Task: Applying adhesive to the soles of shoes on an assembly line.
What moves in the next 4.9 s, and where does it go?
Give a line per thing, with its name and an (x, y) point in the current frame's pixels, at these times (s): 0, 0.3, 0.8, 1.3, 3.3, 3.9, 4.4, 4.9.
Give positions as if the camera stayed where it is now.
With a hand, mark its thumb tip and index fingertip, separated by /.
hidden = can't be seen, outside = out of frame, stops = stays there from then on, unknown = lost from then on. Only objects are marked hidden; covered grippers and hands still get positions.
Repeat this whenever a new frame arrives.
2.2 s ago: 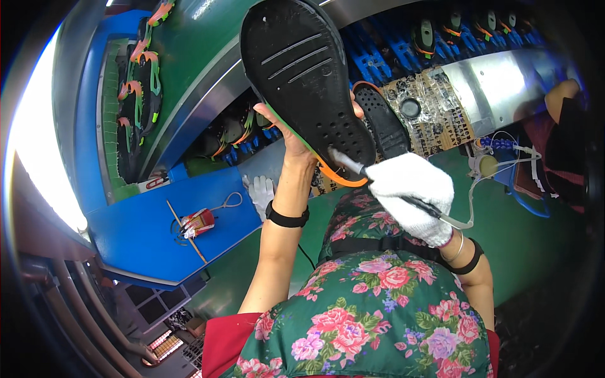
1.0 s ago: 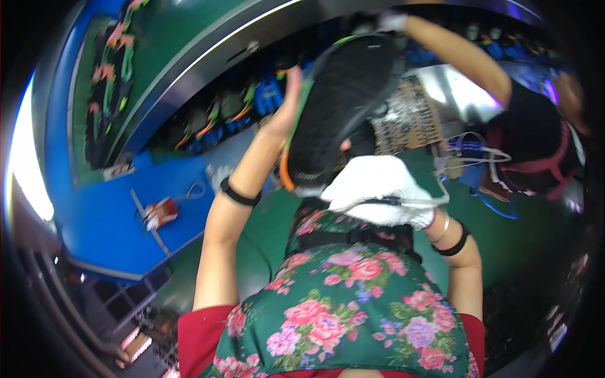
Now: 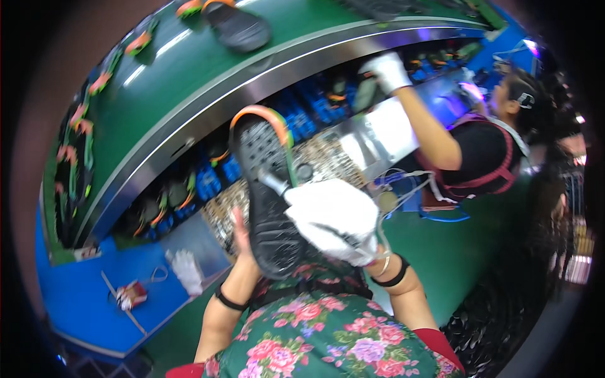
glue brush with feed tube: (281, 188) (276, 156) (254, 193) (251, 185) (267, 235) (280, 227) (282, 184) (289, 202)
black shoe sole with orange and green trim: (268, 194) (286, 199) (273, 186) (247, 173) (284, 163) (276, 164) (276, 186) (133, 187)
left hand: (226, 208)/(268, 186) (250, 212)/(290, 198) (239, 205)/(281, 192) (214, 187)/(263, 160) (238, 169)/(274, 167) (238, 165)/(281, 162) (242, 183)/(282, 177) (90, 227)/(129, 160)
right hand: (302, 220)/(292, 209) (295, 198)/(277, 188) (283, 220)/(272, 215) (275, 219)/(264, 211) (288, 259)/(276, 257) (299, 233)/(294, 228) (304, 213)/(288, 209) (307, 205)/(306, 196)

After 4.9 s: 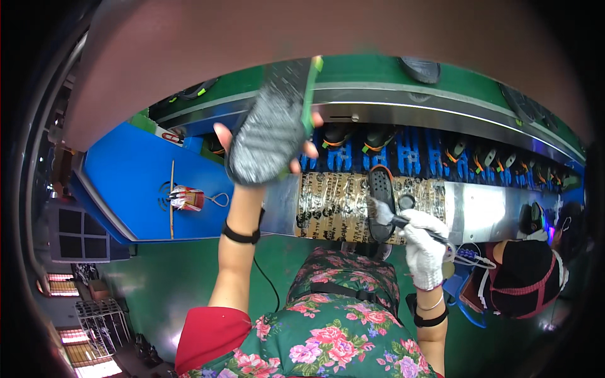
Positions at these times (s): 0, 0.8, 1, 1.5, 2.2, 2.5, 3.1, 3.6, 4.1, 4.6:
glue brush with feed tube: (397, 220) (405, 227) (418, 225) (397, 210) (394, 179) (416, 156) (393, 180) (379, 183) (377, 196) (369, 213)
black shoe sole with orange and green trim: (276, 118) (264, 77) (263, 72) (259, 58) stops
black shoe sole with orange and green trim: (421, 69) (377, 74) (368, 76) (347, 232) (371, 202) (387, 205) (377, 202) (371, 188) (362, 189) (371, 178)
left hand: (214, 121)/(297, 95) (410, 74)/(403, 64) (329, 76)/(315, 59) (352, 164)/(362, 179) (330, 176)/(385, 179) (346, 184)/(402, 190) (342, 181)/(386, 186) (349, 189)/(382, 197) (325, 175)/(383, 187) (330, 159)/(390, 187)
right hand: (409, 232)/(413, 224) (414, 233)/(416, 224) (427, 234)/(430, 224) (406, 227)/(411, 213) (401, 203)/(401, 190) (407, 202)/(407, 183) (391, 221)/(390, 203) (378, 224)/(376, 206) (384, 233)/(383, 218) (370, 247)/(372, 234)

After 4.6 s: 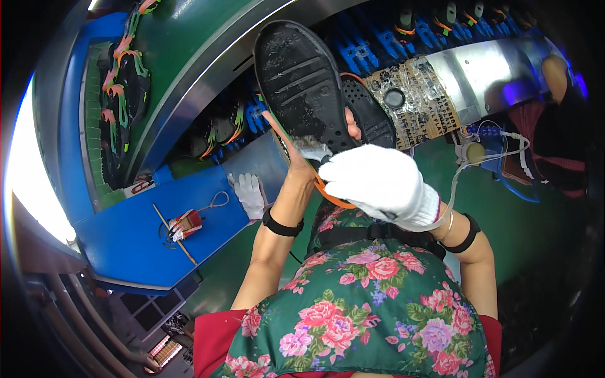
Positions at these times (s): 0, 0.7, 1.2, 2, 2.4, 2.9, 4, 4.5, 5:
glue brush with feed tube: (321, 155) (332, 166) (335, 163) (341, 171) (338, 171) (355, 161) (347, 186) (386, 131) (397, 140)
black shoe sole with orange and green trim: (310, 109) (287, 98) (278, 91) (276, 91) (282, 87) (290, 85) (376, 107) (346, 129) (357, 116)
left hand: (260, 116)/(344, 103) (229, 125)/(317, 87) (237, 114)/(316, 90) (259, 106)/(316, 88) (238, 107)/(320, 83) (259, 98)/(330, 81) (327, 70)/(386, 111) (327, 115)/(349, 119) (315, 112)/(354, 109)
right hand: (344, 193)/(336, 179) (361, 190)/(352, 178) (361, 193)/(353, 187) (367, 199)/(356, 192) (361, 201)/(357, 199) (376, 190)/(373, 185) (379, 210)/(360, 209) (402, 152)/(397, 138) (408, 170)/(402, 158)

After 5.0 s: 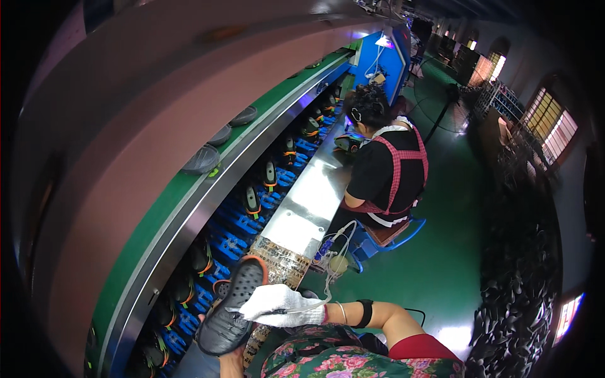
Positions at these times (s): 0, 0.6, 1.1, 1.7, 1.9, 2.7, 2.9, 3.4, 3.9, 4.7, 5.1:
glue brush with feed tube: (240, 310) (211, 289) (211, 290) (205, 293) (203, 324) (218, 313) (225, 328) (229, 332) (236, 331) (231, 332) (204, 289)
black shoe sole with orange and green trim: (233, 307) (234, 304) (230, 305) (203, 297) (189, 300) (181, 291) (183, 293) (186, 294) (205, 293) (221, 279) (213, 308)
left hand: (206, 317)/(227, 304) (214, 320)/(243, 295) (218, 323)/(243, 301) (194, 310)/(213, 286) (190, 309)/(212, 280) (175, 305)/(198, 270) (172, 306)/(195, 269) (168, 307)/(196, 269) (173, 308)/(213, 274) (192, 296)/(220, 278) (197, 321)/(219, 300)
right hand: (259, 320)/(248, 316) (241, 307)/(223, 304) (250, 318)/(230, 309) (231, 317)/(215, 308) (228, 335)/(221, 330) (243, 328)/(233, 326) (247, 334)/(240, 331) (253, 343)/(243, 342) (256, 335)/(248, 333) (256, 340)/(249, 339) (229, 300)/(216, 299)

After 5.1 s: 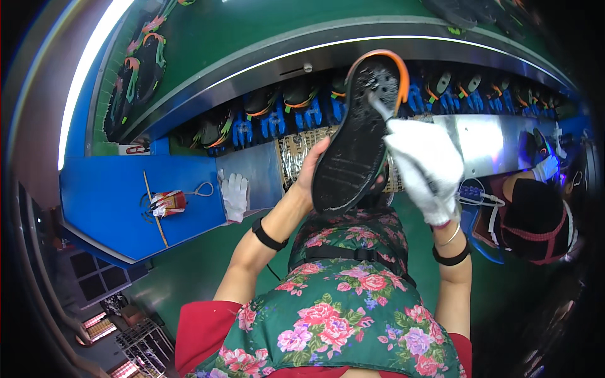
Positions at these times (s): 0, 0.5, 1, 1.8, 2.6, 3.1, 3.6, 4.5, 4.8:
glue brush with feed tube: (386, 113) (370, 156) (389, 173) (413, 163) (395, 131) (375, 129) (369, 135) (370, 154) (371, 164)
black shoe sole with orange and green trim: (357, 137) (188, 63) (190, 51) (194, 28) stops
black shoe sole with orange and green trim: (452, 11) (452, 11) (451, 18) (301, 154) (368, 161) (366, 162) (363, 152) (350, 137) (350, 127)
left hand: (323, 134)/(368, 135) (165, 79)/(204, 40) (452, 38)/(443, 0) (258, 82)/(272, 88) (319, 135)/(382, 132) (313, 148)/(375, 143) (321, 143)/(370, 140) (292, 123)/(367, 119) (293, 116)/(376, 126)
right hand: (399, 151)/(393, 137) (382, 168)/(383, 152) (398, 183)/(400, 170) (425, 181)/(425, 165) (406, 153)/(406, 136) (390, 163)/(391, 138) (375, 182)/(368, 161) (378, 193)/(373, 184) (377, 203)/(375, 191)

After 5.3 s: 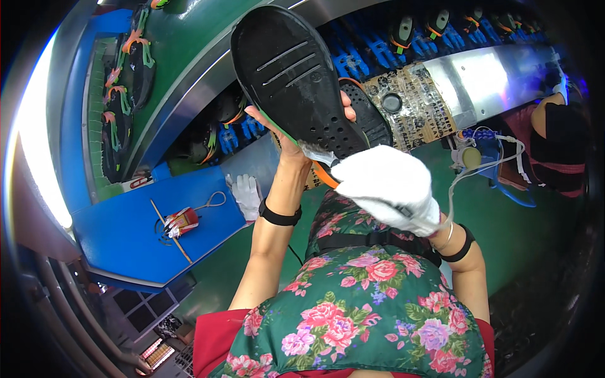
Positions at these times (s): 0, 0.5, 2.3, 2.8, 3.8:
glue brush with feed tube: (331, 160) (345, 160) (362, 152) (352, 183) (389, 130)
black shoe sole with orange and green trim: (295, 94) (286, 92) (311, 72) (351, 89) (365, 128)
left hand: (234, 117)/(329, 76) (227, 119)/(324, 82) (227, 92)/(333, 46) (252, 72)/(366, 54) (366, 140)/(379, 138)
right hand: (351, 193)/(342, 188) (368, 191)/(361, 181) (381, 180)/(380, 175) (383, 218)/(370, 209) (409, 151)/(406, 147)

